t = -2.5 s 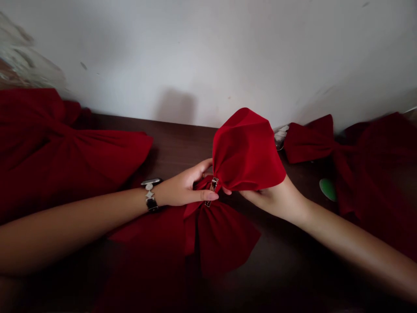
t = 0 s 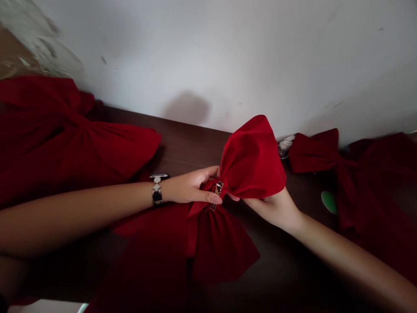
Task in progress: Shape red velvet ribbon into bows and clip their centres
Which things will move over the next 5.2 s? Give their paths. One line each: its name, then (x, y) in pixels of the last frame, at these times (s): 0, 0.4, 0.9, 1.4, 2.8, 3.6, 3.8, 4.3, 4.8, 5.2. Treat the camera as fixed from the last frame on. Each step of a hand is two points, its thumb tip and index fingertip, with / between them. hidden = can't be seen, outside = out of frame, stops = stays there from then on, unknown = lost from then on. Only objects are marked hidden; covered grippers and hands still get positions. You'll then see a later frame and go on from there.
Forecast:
red velvet bow with metal clip: (218, 192) (218, 190) (218, 190) (219, 190) (219, 191) (219, 192) (219, 192) (219, 192) (220, 197) (219, 201)
left hand: (224, 203)/(236, 185) (225, 199)/(233, 189) (224, 196)/(237, 190) (227, 195)/(235, 188) (227, 199)/(237, 193) (227, 201)/(238, 189) (226, 201)/(237, 188) (229, 198)/(235, 178) (230, 188)/(230, 179) (229, 186)/(231, 176)
right hand: (239, 190)/(239, 192) (244, 185)/(245, 191) (242, 184)/(249, 196) (243, 183)/(244, 189) (245, 188)/(244, 192) (243, 187)/(241, 192) (241, 183)/(238, 186) (236, 181)/(234, 185) (248, 185)/(243, 190) (241, 183)/(237, 187)

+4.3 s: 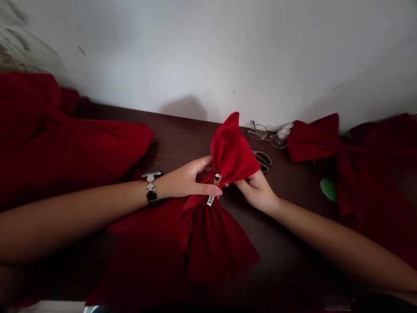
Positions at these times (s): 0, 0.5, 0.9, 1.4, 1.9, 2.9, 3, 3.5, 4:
red velvet bow with metal clip: (215, 186) (215, 191) (215, 195) (215, 200) (214, 202) (217, 207) (219, 207) (220, 206) (221, 213)
left hand: (224, 191)/(231, 171) (225, 181)/(225, 172) (224, 179)/(227, 169) (222, 173)/(235, 173) (220, 167)/(218, 168) (216, 180)/(218, 186) (216, 181)/(218, 184) (221, 178)/(212, 177) (226, 220)/(204, 206)
right hand: (232, 174)/(230, 178) (244, 177)/(239, 182) (237, 175)/(233, 180) (223, 173)/(216, 165) (221, 177)/(213, 173) (220, 187)/(213, 187) (221, 189)/(214, 188) (221, 191)/(214, 189) (224, 189)/(223, 186)

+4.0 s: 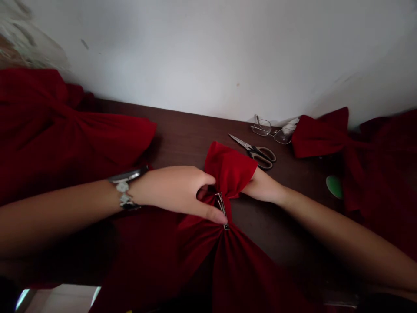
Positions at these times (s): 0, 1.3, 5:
red velvet bow with metal clip: (222, 207) (223, 181) (224, 184)
left hand: (227, 214)/(205, 199) (222, 187)/(227, 168) (224, 190)/(235, 178)
right hand: (225, 183)/(224, 180) (234, 168)/(228, 156) unknown

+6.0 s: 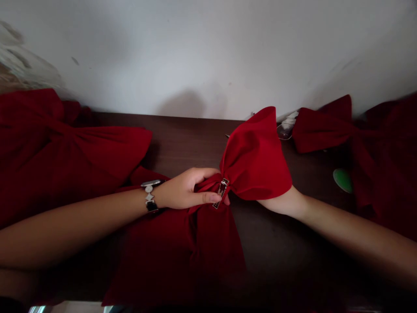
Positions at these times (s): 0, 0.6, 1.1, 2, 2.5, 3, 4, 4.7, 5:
red velvet bow with metal clip: (222, 190) (218, 194) (222, 187) (216, 183) (208, 181) (209, 184) (210, 181) (216, 194) (218, 196)
sewing needle with red thread: hidden hidden hidden (224, 180) (249, 160) (284, 131) (261, 142) hidden hidden
left hand: (223, 200)/(227, 197) (218, 205)/(226, 203) (224, 194)/(227, 192) (224, 188)/(228, 172) (218, 182)/(228, 170) (220, 192)/(220, 179) (219, 187)/(222, 157) (224, 208)/(229, 188) (226, 209)/(231, 191)
right hand: (233, 181)/(229, 174) (233, 177)/(223, 162) unknown

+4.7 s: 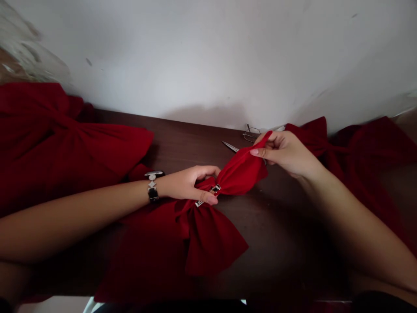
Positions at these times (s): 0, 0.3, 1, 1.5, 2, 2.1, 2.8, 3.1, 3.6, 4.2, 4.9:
red velvet bow with metal clip: (212, 192) (214, 194) (211, 188) (213, 188) (213, 195) (213, 196) (214, 201) stops
sewing needle with red thread: hidden hidden hidden (242, 164) (221, 186) (220, 185) (222, 193) (220, 193) (220, 194) (218, 196) (217, 203)
left hand: (219, 204)/(225, 188) (221, 206)/(225, 191) (219, 195)/(224, 180) (217, 187)/(217, 177) (218, 201)/(212, 180) (217, 204)/(213, 180) (217, 204)/(223, 171) (217, 204)/(221, 173) (217, 203)/(220, 175) (217, 204)/(223, 168) (216, 205)/(219, 178)
right hand: (249, 153)/(252, 151) (257, 145)/(260, 145) (266, 140)/(263, 127) (252, 169)/(253, 167) (227, 198)/(221, 197) (225, 200)/(220, 199) (226, 215)/(225, 216) (225, 217)/(225, 217) (224, 217)/(225, 219) (221, 228)/(218, 217) (217, 217)/(225, 215)

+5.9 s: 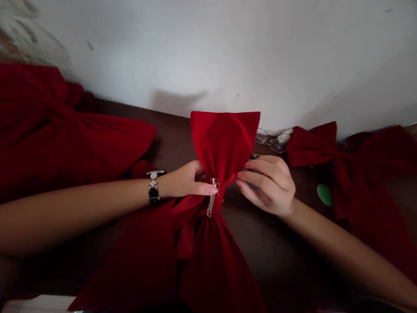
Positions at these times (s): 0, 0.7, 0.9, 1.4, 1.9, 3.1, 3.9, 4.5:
sewing needle with red thread: hidden hidden hidden hidden hidden hidden (350, 124) (291, 133)
left hand: (222, 192)/(225, 182) (218, 190)/(220, 183) (223, 196)/(226, 185) (220, 198)/(226, 186) (220, 201)/(228, 189) (223, 197)/(224, 187) (224, 194)/(216, 186) (220, 192)/(216, 184)
right hand: (239, 182)/(239, 177) (237, 176)/(233, 176) (236, 179)/(244, 184) (249, 181)/(252, 187) unknown

